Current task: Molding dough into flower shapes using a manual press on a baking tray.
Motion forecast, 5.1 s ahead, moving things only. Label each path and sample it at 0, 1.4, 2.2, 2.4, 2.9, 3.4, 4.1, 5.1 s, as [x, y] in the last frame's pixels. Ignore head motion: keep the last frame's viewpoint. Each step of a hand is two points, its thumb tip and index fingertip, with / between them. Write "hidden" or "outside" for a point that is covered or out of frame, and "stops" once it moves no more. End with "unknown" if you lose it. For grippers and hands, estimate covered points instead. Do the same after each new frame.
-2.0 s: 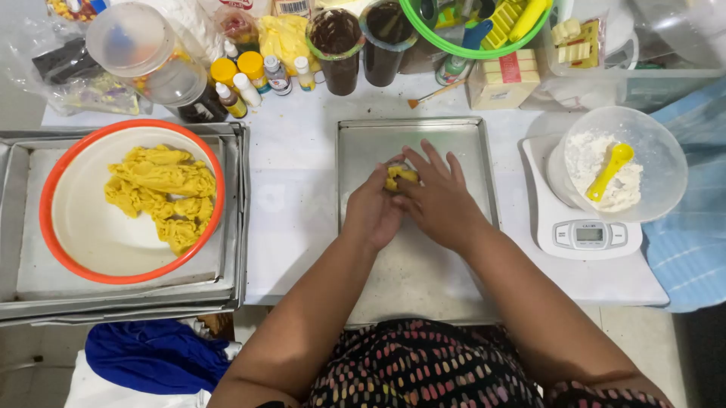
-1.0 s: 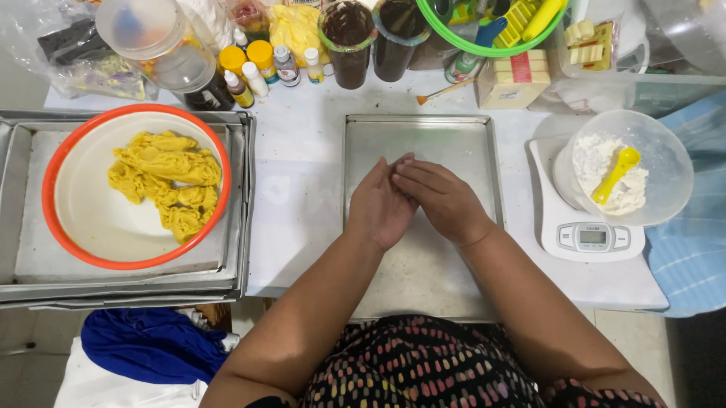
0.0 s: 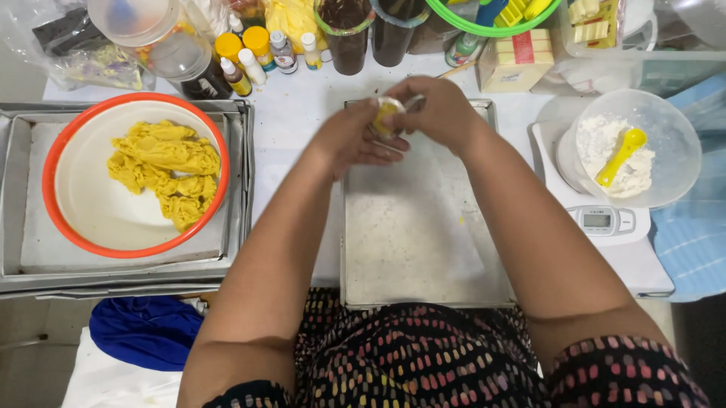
metal nozzle press with dough: [387, 118] [364, 107] [364, 108] [363, 109] [362, 109] [363, 111] [361, 109] [430, 192]
left hand: [374, 100]/[385, 106] [356, 90]/[358, 95] [354, 91]/[355, 96] [353, 93]/[355, 98] [354, 92]/[356, 97] [352, 93]/[354, 100] [337, 86]/[340, 98] [410, 168]/[423, 161]
right hand: [386, 122]/[385, 97] [366, 107]/[372, 100] [372, 103]/[373, 102] [371, 103]/[371, 104] [363, 100]/[368, 97] [361, 101]/[370, 104] [376, 104]/[372, 104] [430, 188]/[430, 164]

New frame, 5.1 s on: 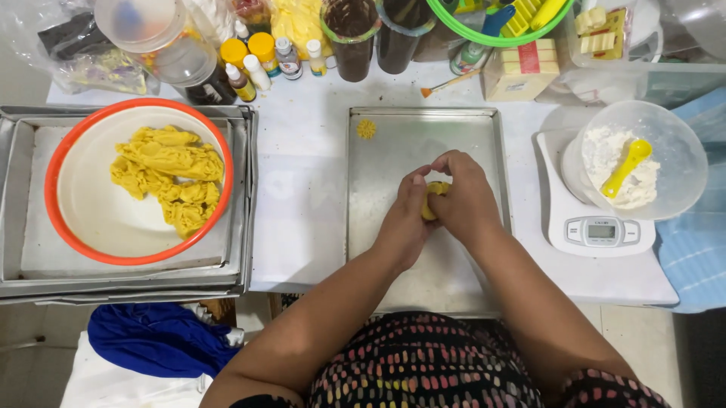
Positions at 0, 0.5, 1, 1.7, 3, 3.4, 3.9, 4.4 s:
metal nozzle press with dough: [434, 201] [427, 191] [414, 187] [419, 196] [420, 188] [423, 194] [426, 196] [427, 190]
left hand: [415, 176]/[427, 169] [405, 169]/[431, 165] [399, 174]/[422, 173] [398, 178]/[427, 179] [398, 164]/[435, 170] [409, 171]/[442, 175] [407, 179]/[435, 182] [415, 172]/[431, 174]
right hand: [434, 196]/[435, 172] [417, 216]/[428, 165] [425, 208]/[423, 186] [438, 200]/[438, 186] [427, 207]/[435, 178] [423, 200]/[432, 191] [426, 203]/[421, 193] [426, 191]/[432, 167]

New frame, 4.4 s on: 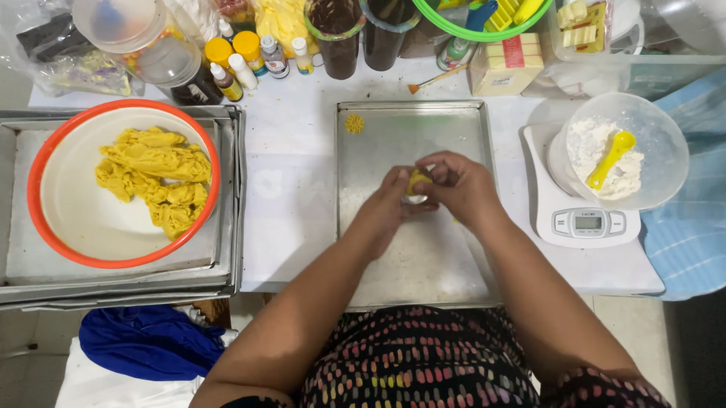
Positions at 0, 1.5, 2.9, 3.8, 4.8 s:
metal nozzle press with dough: [416, 187] [391, 111] [389, 115] [386, 117] [417, 89]
left hand: [404, 170]/[420, 171] [383, 95]/[381, 98] [370, 101]/[377, 99] [370, 101]/[376, 101] [360, 136]/[364, 132]
right hand: [416, 189]/[421, 164] [393, 115]/[397, 107] [390, 101]/[395, 105] [379, 100]/[395, 106] [421, 90]/[409, 88]

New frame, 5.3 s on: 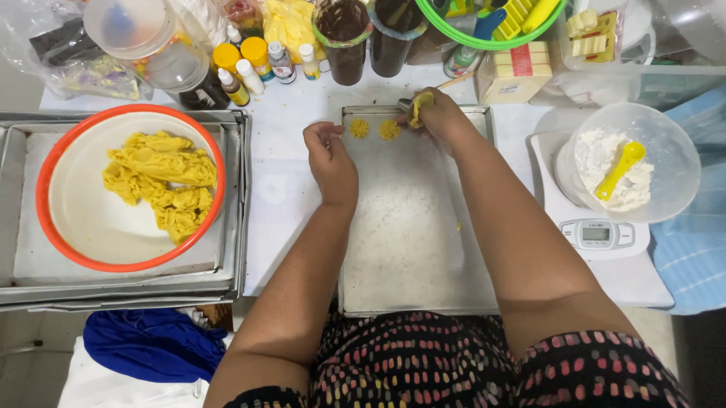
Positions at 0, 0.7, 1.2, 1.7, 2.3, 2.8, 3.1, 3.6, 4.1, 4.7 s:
metal nozzle press with dough: [415, 108] [422, 195] [409, 201] [422, 209] [413, 213] [409, 216] [410, 214] [408, 206] stops
left hand: [328, 139]/[329, 128] [402, 180]/[405, 163] [391, 181]/[414, 183] [403, 190]/[432, 186] [399, 197]/[429, 192] [397, 198]/[425, 196] [395, 198]/[424, 196] [385, 189]/[417, 187] [402, 193]/[423, 192] [395, 187]/[425, 186]
right hand: [415, 108]/[405, 106] [423, 189]/[407, 157] [430, 201]/[438, 161] [430, 216]/[429, 201] [424, 223]/[415, 196] [425, 228]/[412, 206] [428, 227]/[418, 216] [432, 234]/[429, 203] [413, 231]/[412, 209] [422, 223]/[412, 208]

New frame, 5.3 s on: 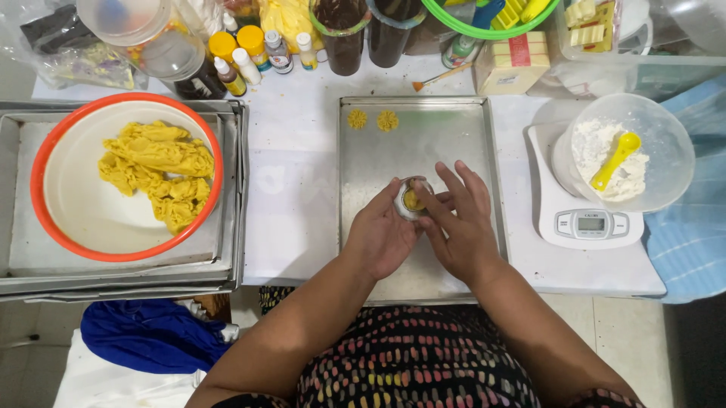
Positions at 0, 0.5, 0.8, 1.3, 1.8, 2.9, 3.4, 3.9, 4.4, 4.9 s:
metal nozzle press with dough: [413, 198] [427, 202] [437, 220] [427, 201] [427, 137] [420, 104] stops
left hand: [401, 176]/[429, 177] [442, 221]/[462, 214] [454, 251]/[468, 232] [420, 173]/[434, 181] [422, 115]/[425, 113] [412, 99]/[418, 103] [413, 102]/[416, 103] [413, 91]/[417, 93] [408, 89]/[415, 93] [407, 89]/[413, 95]
right hand: [419, 216]/[415, 185] [432, 224]/[444, 200] [447, 223]/[452, 230] [424, 206]/[430, 169] [427, 139]/[436, 117] [418, 109]/[433, 91] [417, 109]/[433, 97] [426, 109]/[432, 99] [432, 103]/[435, 108] [430, 97]/[428, 98]

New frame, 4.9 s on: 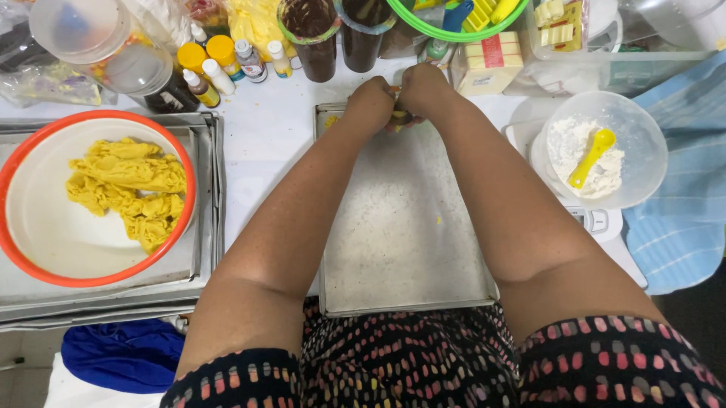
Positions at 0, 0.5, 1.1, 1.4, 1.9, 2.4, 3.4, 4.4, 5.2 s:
metal nozzle press with dough: [399, 113] [398, 114] [399, 117] [399, 117] [404, 108] [426, 171] [438, 230] [440, 228] [439, 201]
small lump of yellow dough: hidden hidden hidden hidden hidden hidden hidden [43, 143] [408, 235]
left hand: [384, 95]/[391, 100] [381, 97]/[389, 100] [384, 102]/[392, 100] [389, 95]/[394, 100] [355, 111]/[361, 114] [397, 199]/[402, 194] [153, 198]/[139, 158] [63, 146]/[38, 140] [414, 197]/[404, 188]
right hand: [408, 102]/[406, 103] [403, 99]/[407, 101] [402, 100]/[411, 105] [399, 104]/[408, 114] [414, 104]/[416, 108] [433, 172]/[423, 151] [447, 233]/[433, 201] [450, 235]/[438, 195] [452, 207]/[448, 155]

